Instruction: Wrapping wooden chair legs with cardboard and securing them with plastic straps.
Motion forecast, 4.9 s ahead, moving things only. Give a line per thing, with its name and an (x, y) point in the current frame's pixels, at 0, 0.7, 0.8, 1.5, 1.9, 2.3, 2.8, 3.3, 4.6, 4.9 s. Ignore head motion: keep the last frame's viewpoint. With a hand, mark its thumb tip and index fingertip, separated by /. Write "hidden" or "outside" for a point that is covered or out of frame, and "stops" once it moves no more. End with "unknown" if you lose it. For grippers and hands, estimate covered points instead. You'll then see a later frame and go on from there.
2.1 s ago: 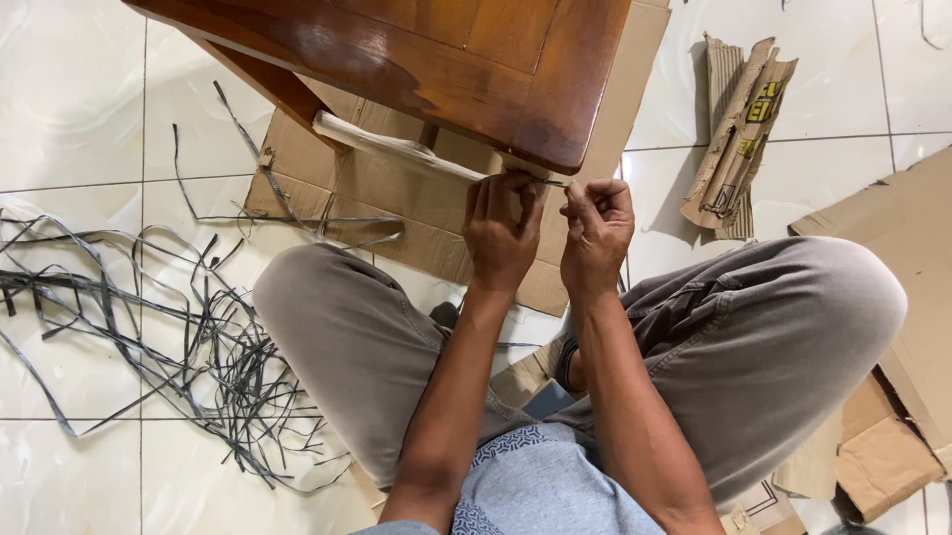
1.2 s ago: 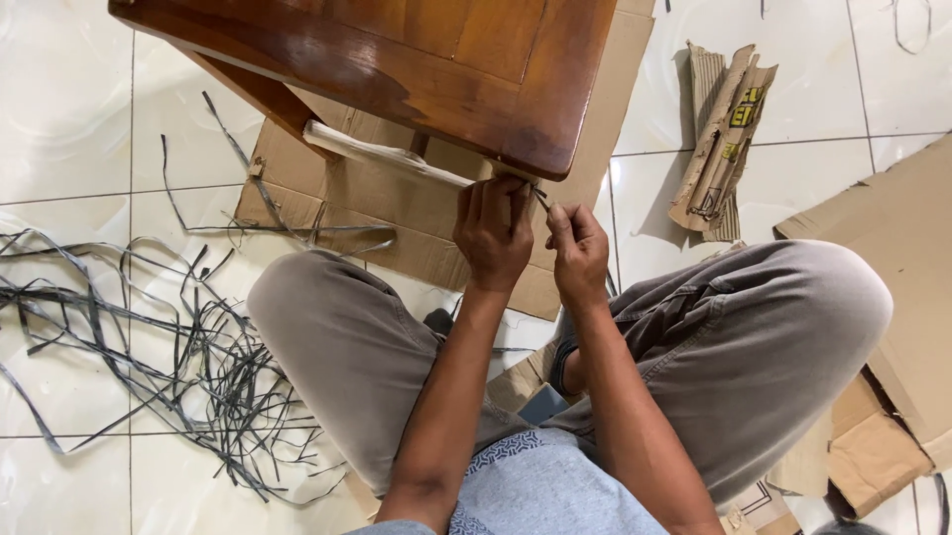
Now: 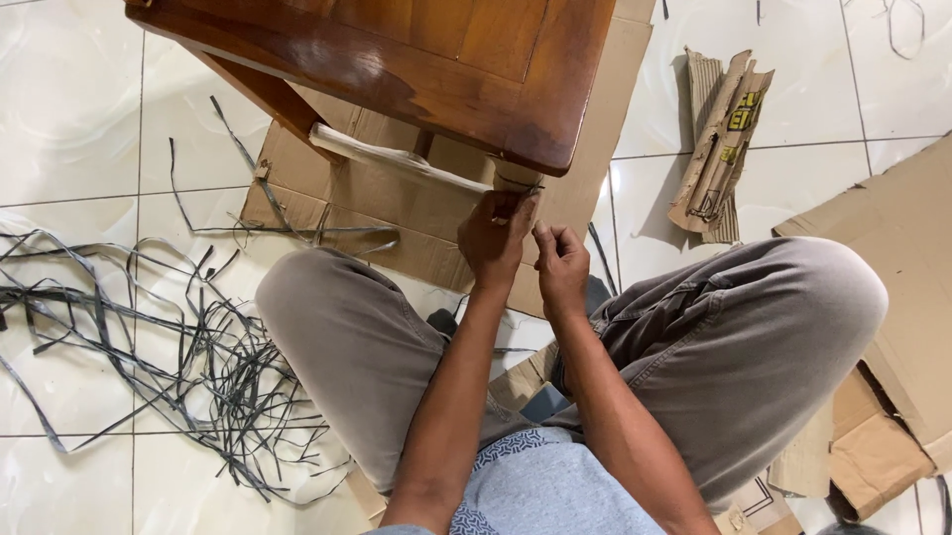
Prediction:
left hand: (534, 199)/(517, 204) (520, 261)/(524, 265) (515, 270)/(521, 272) (458, 291)/(467, 294) (425, 314)/(434, 317) (406, 328)/(392, 323) (386, 348)/(371, 344) (332, 348)/(320, 348) (317, 365)/(302, 354) (336, 371)/(319, 363)
right hand: (541, 226)/(536, 240) (527, 255)/(525, 266) (519, 258)/(519, 269) (466, 284)/(467, 291) (428, 309)/(432, 315) (401, 327)/(406, 332) (369, 348)/(376, 351) (374, 354)/(380, 357) stops

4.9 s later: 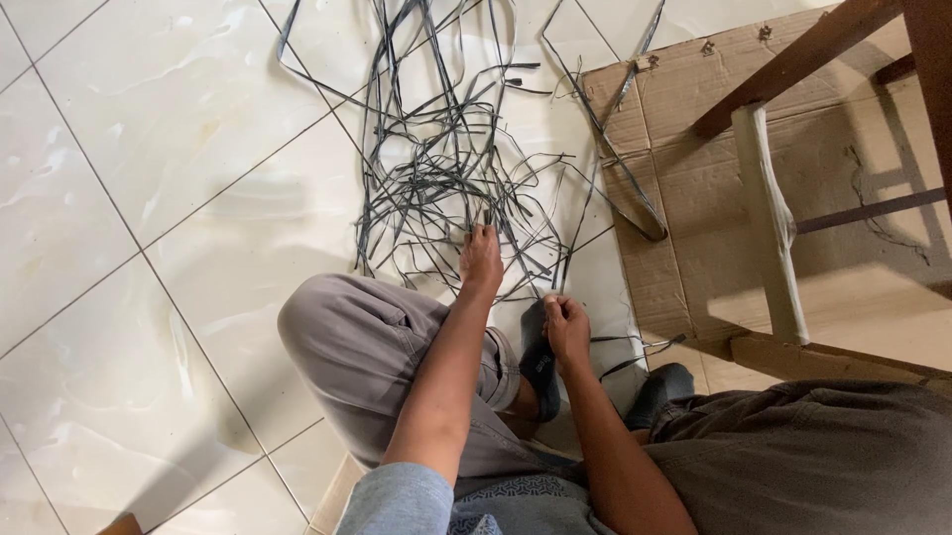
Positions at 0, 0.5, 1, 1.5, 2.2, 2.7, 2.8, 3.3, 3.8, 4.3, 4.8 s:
thin black plastic strap: (488, 220) (572, 231) (607, 252) (752, 313) (936, 496) (891, 417) (854, 385) (833, 347) (835, 368) (803, 380) (799, 381)
left hand: (491, 253)/(489, 233) (576, 234)/(571, 232) (606, 221)/(603, 221) (758, 269)/(757, 270) (846, 402)/(860, 352) (812, 322)/(826, 321) (813, 312)/(838, 309) (828, 329)/(835, 318) (774, 336)/(780, 328) (789, 378)/(784, 364) (794, 387)/(789, 369)
right hand: (550, 299)/(547, 305) (576, 276)/(578, 277) (621, 284)/(607, 285) (729, 360)/(717, 362) (885, 506)/(869, 496) (909, 421)/(897, 415) (894, 394)/(887, 393) (892, 396)/(880, 398) (876, 424)/(856, 414) (818, 414)/(802, 413) (793, 408)/(791, 407)

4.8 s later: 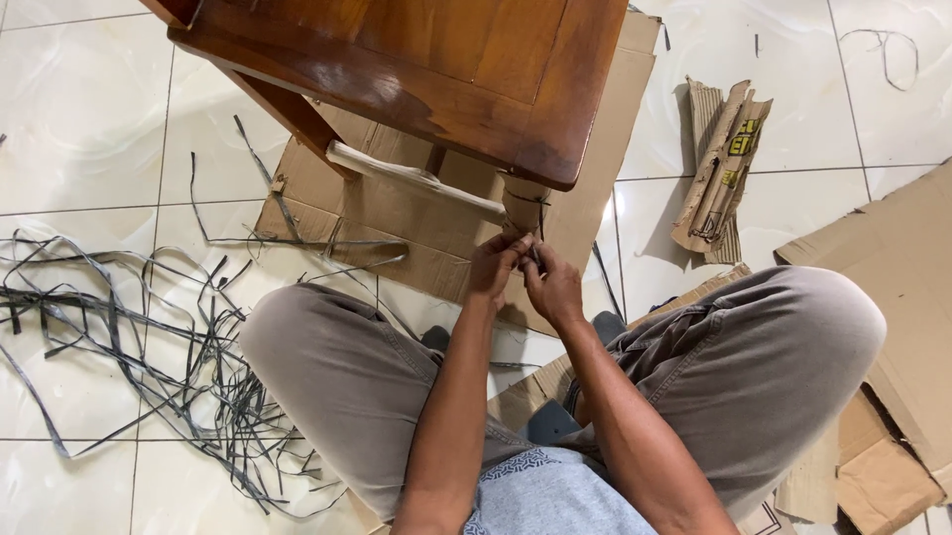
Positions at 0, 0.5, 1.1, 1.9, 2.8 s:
right hand: (526, 259)/(526, 260) (537, 240)/(535, 244) (543, 249)/(537, 243) (549, 252)/(546, 242) (531, 247)/(528, 242)

